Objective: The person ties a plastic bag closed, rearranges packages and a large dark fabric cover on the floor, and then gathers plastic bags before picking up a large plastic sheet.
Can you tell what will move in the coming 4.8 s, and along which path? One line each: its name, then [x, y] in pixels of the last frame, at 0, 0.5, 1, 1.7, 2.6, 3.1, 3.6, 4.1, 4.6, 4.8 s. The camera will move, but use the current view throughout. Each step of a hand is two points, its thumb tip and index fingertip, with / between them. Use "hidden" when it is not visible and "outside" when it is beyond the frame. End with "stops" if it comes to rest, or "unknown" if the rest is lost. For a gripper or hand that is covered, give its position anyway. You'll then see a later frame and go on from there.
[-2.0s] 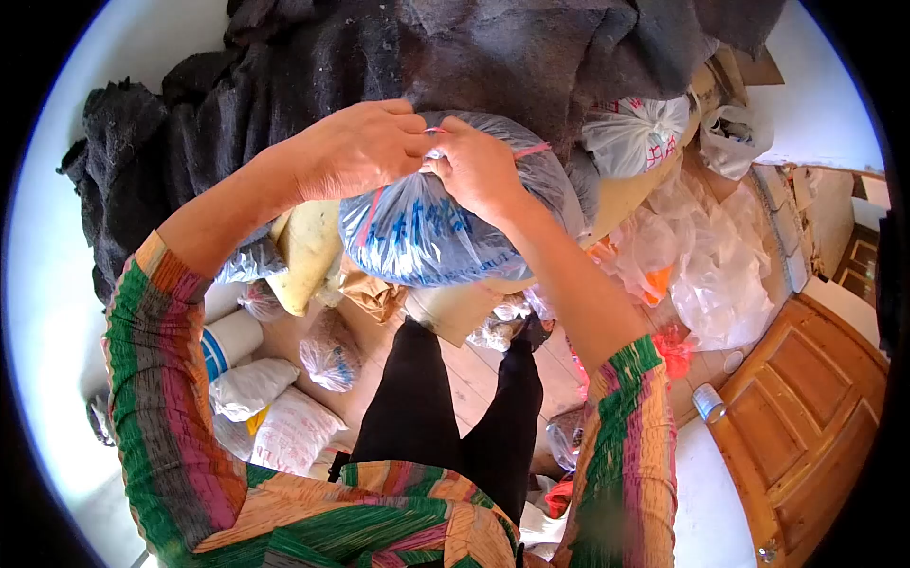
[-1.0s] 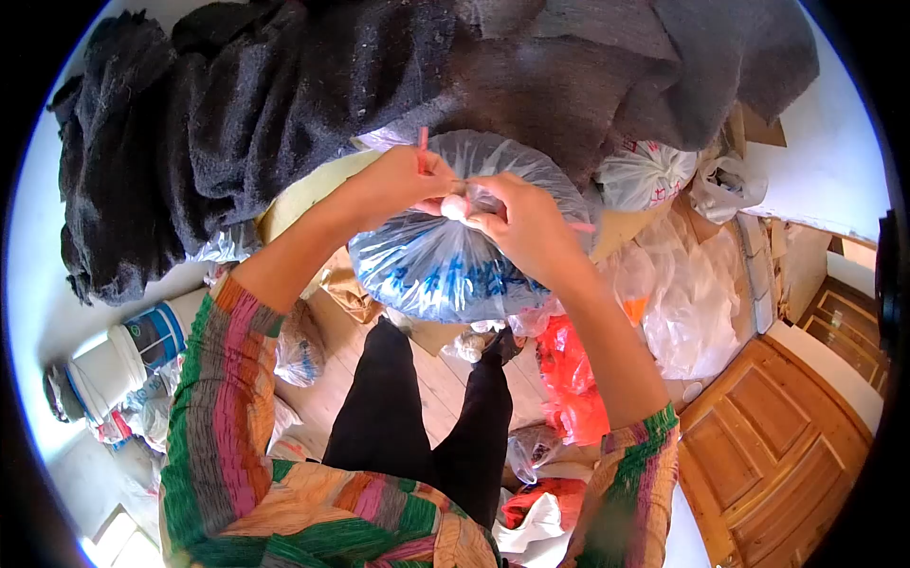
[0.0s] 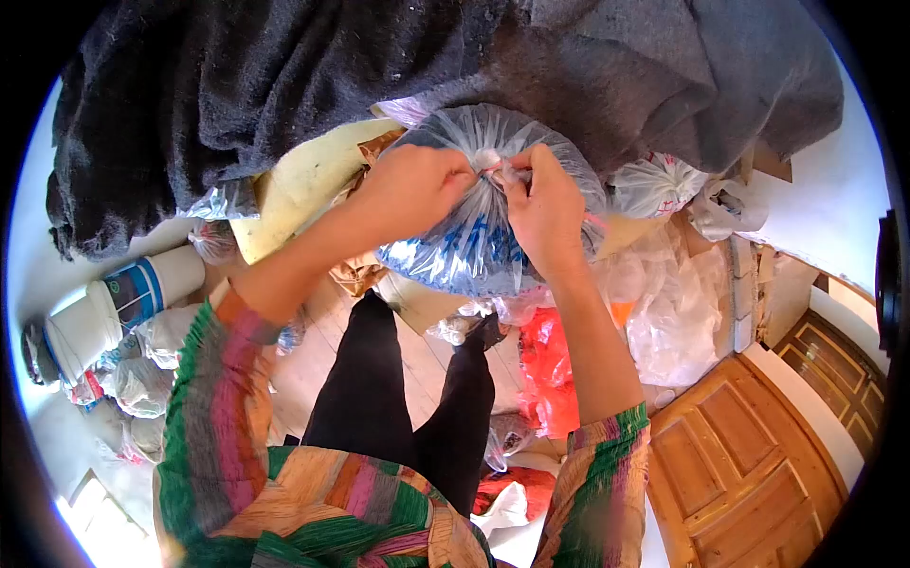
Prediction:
clear plastic bag with blue print and dark contents: [483, 206] [507, 224] [487, 221] [472, 214] [456, 199] [425, 198] [426, 204] [427, 205] [430, 210] [431, 211]
red plastic string: [489, 169] [529, 184] [511, 197] [509, 205] [537, 150] [511, 178] [496, 181] stops
left hand: [459, 179]/[456, 177] [509, 167]/[518, 160] [519, 181]/[515, 179] [499, 180]/[493, 175] [501, 172]/[492, 165] [494, 165]/[492, 161] [483, 170]/[480, 162] [481, 168]/[478, 164] [471, 177]/[478, 169] [478, 187]/[477, 171]
right hand: [513, 173]/[520, 164] [523, 179]/[531, 173] [521, 199]/[525, 198] [524, 208]/[522, 201] [580, 127]/[586, 130] [510, 211]/[514, 215] [474, 150]/[482, 150] [484, 146]/[497, 139] [499, 162]/[515, 170] [502, 170]/[515, 177]

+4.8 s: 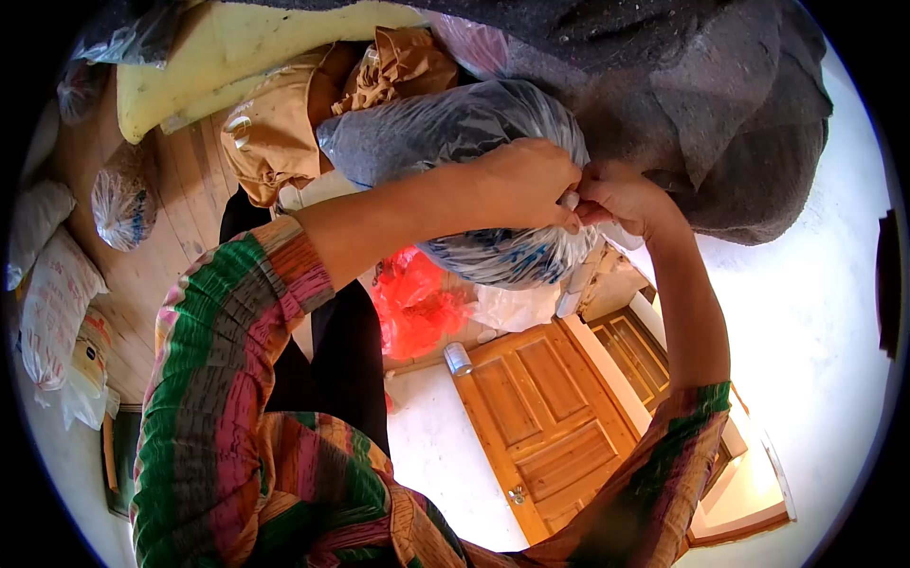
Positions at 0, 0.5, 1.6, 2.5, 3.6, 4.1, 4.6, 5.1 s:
clear plastic bag with blue print and dark contents: [469, 177] [475, 174] [499, 182] [494, 174] [518, 191] [524, 200] [521, 186] [516, 187]
red plastic string: [578, 208] [595, 201] [600, 206] [613, 189] [601, 196] [584, 194] [591, 196] [581, 197]
left hand: [571, 215]/[563, 188] [577, 196]/[564, 177] [580, 197]/[595, 181] [584, 200]/[565, 187] [572, 209]/[566, 201] [570, 115]/[586, 111] [591, 212]/[586, 180] [585, 183]/[603, 183]
right hand: [569, 190]/[567, 196] [618, 208]/[616, 209] [608, 236]/[608, 239] [598, 212]/[607, 195] [599, 202]/[600, 201] [592, 200]/[601, 198] stops

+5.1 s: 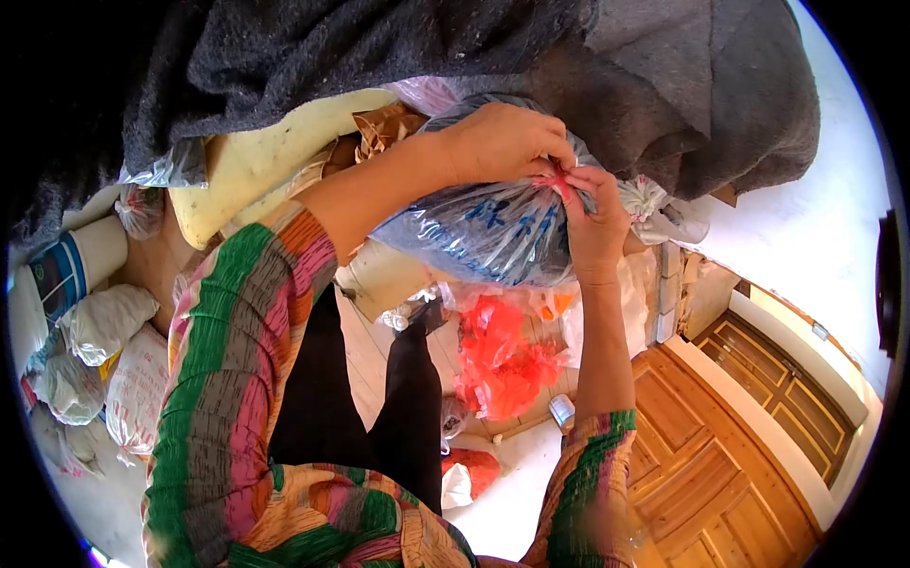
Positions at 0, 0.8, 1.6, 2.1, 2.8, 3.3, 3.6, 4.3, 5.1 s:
clear plastic bag with blue print and dark contents: [486, 199] [503, 194] [501, 193] [500, 187] [512, 200] [526, 202] [521, 205] [505, 193] [492, 185]
red plastic string: [555, 183] [571, 174] [580, 166] [596, 167] [616, 163] [585, 189] [573, 182] [545, 166] [566, 185]
left hand: [548, 167]/[567, 159] [589, 159]/[584, 149] [565, 163]/[572, 153] [573, 184]/[583, 170] [588, 183]/[587, 170] [570, 180]/[573, 175] [558, 165]/[561, 162] [548, 153]/[548, 150] [541, 229]/[564, 225]
right hand: [567, 184]/[573, 172] [569, 188]/[570, 182] [571, 187]/[576, 181] [616, 184]/[621, 180] [636, 160]/[629, 159] [601, 203]/[602, 202] [601, 201]/[599, 199] [565, 173]/[562, 164] [569, 173]/[565, 166]

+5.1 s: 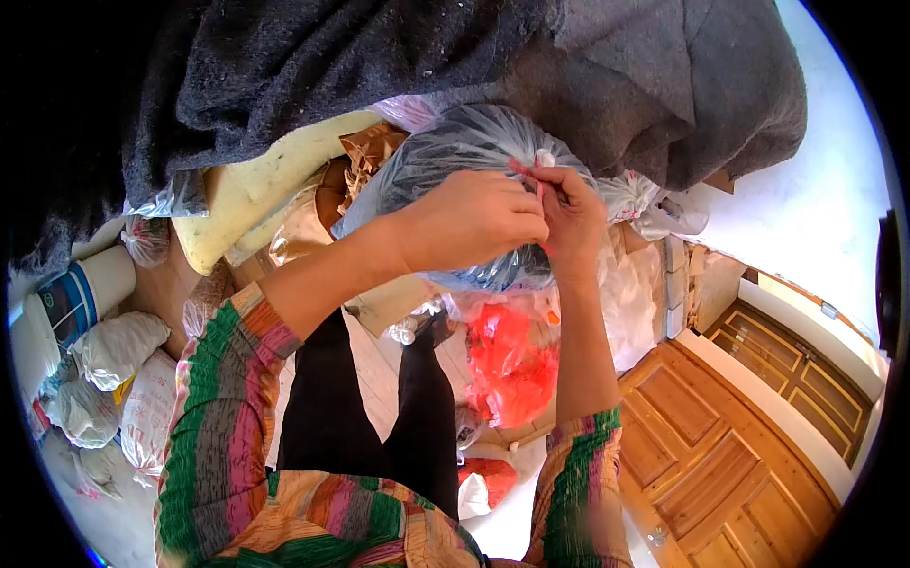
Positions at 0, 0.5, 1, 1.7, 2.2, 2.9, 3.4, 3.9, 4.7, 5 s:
clear plastic bag with blue print and dark contents: [466, 196] [463, 201] [463, 203] [454, 203] [459, 209] [475, 198] [488, 205] [470, 201] [476, 203] [480, 200]
red plastic string: [539, 189] [551, 202] [541, 194] [558, 194] [553, 183] [576, 179] [554, 178] [575, 171] [560, 167] [554, 162]
left hand: [516, 234]/[536, 228] [520, 169]/[527, 159] [538, 166]/[546, 153] [536, 173]/[548, 145] [527, 174]/[535, 155] [536, 188]/[532, 177] [498, 166]/[493, 158] [539, 157]/[533, 162] [521, 152]/[516, 152] [517, 166]/[514, 164]
right hand: [543, 177]/[539, 170] [542, 181]/[542, 173] [547, 191]/[544, 183] [553, 182]/[552, 170] [555, 182]/[545, 187] [548, 179]/[542, 175] [571, 180]/[565, 175] [595, 166]/[577, 167] [587, 158]/[575, 164] [571, 158]/[554, 152]

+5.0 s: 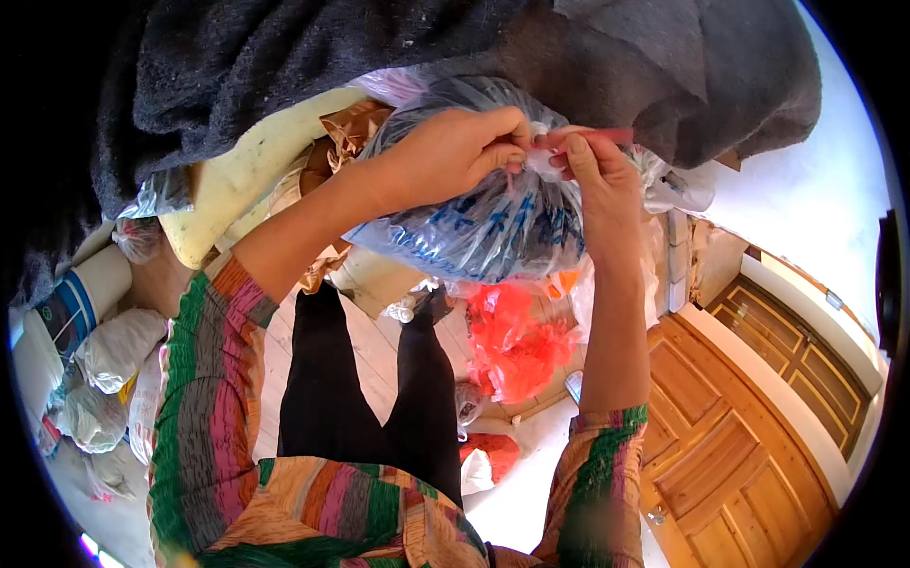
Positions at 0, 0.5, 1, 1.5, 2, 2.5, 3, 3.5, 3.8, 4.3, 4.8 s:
clear plastic bag with blue print and dark contents: [472, 185] [468, 183] [461, 186] [462, 183] [456, 182] [464, 186] [454, 187] [465, 186] [460, 187] [440, 228] [447, 360]
red plastic string: [557, 141] [544, 161] [531, 154] [544, 156] [539, 138] [532, 164] [541, 156] [546, 158] [541, 147] [536, 237] [553, 449]
brown paper bag with crumpled top: [353, 129] [353, 129] [353, 129] [353, 129] [353, 129] [353, 129] [353, 129] [353, 129] [353, 129] [353, 129] [370, 162]
left hand: [514, 146]/[511, 143] [508, 155]/[508, 148] [504, 141]/[503, 142] [543, 142]/[545, 136] [511, 160]/[506, 139] [527, 120]/[542, 106] [533, 125]/[544, 117] [517, 127]/[521, 122] [412, 132]/[418, 100] [328, 301]/[327, 286] [350, 183]/[312, 148]
right hand: [576, 137]/[556, 129] [566, 154]/[557, 133] [545, 156]/[541, 151] [542, 162]/[537, 147] [547, 138]/[536, 133] [562, 147]/[554, 134] [556, 143]/[554, 131] [573, 171]/[566, 154] [545, 163]/[566, 123] [511, 236]/[537, 222] [518, 438]/[545, 438]

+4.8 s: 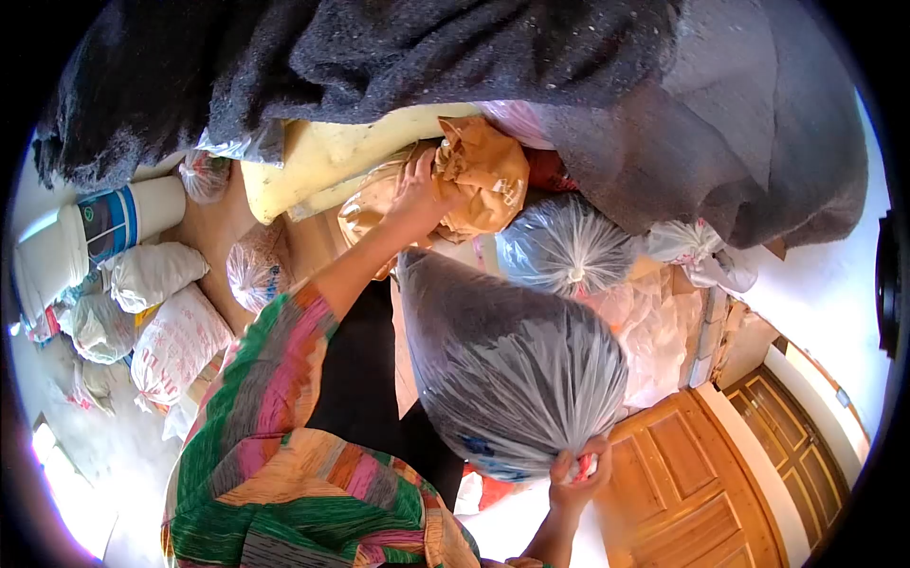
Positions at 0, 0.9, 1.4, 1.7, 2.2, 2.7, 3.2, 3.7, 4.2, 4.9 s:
clear plastic bag with blue print and dark contents: [512, 366] [565, 383] [546, 351] [530, 351] [514, 360] [519, 342] [509, 333] [500, 347] [495, 362] [487, 360]
red plastic string: [584, 464] [581, 471] [577, 445] [562, 448] [544, 458] [553, 438] [546, 431] [533, 442] [520, 453] [510, 446]
brown paper bag with crumpled top: [481, 176] [490, 202] [483, 193] [470, 192] [479, 187] [486, 170] stops
left hand: [457, 189]/[429, 147] [464, 204]/[466, 187] [481, 202]/[479, 191] [457, 207]/[449, 195] [490, 183]/[489, 170] [482, 135]/[471, 135] [384, 246]/[361, 210] [386, 232]/[371, 209] [335, 267]/[352, 279] [351, 237]/[345, 229]
right hand: [557, 448]/[579, 453] [569, 455]/[578, 463] [562, 427]/[573, 436] [549, 428]/[559, 433] [531, 437]/[542, 444] [538, 418]/[546, 426] [528, 413]/[539, 423] [515, 424]/[526, 435] [503, 438]/[513, 445] [494, 428]/[505, 434]

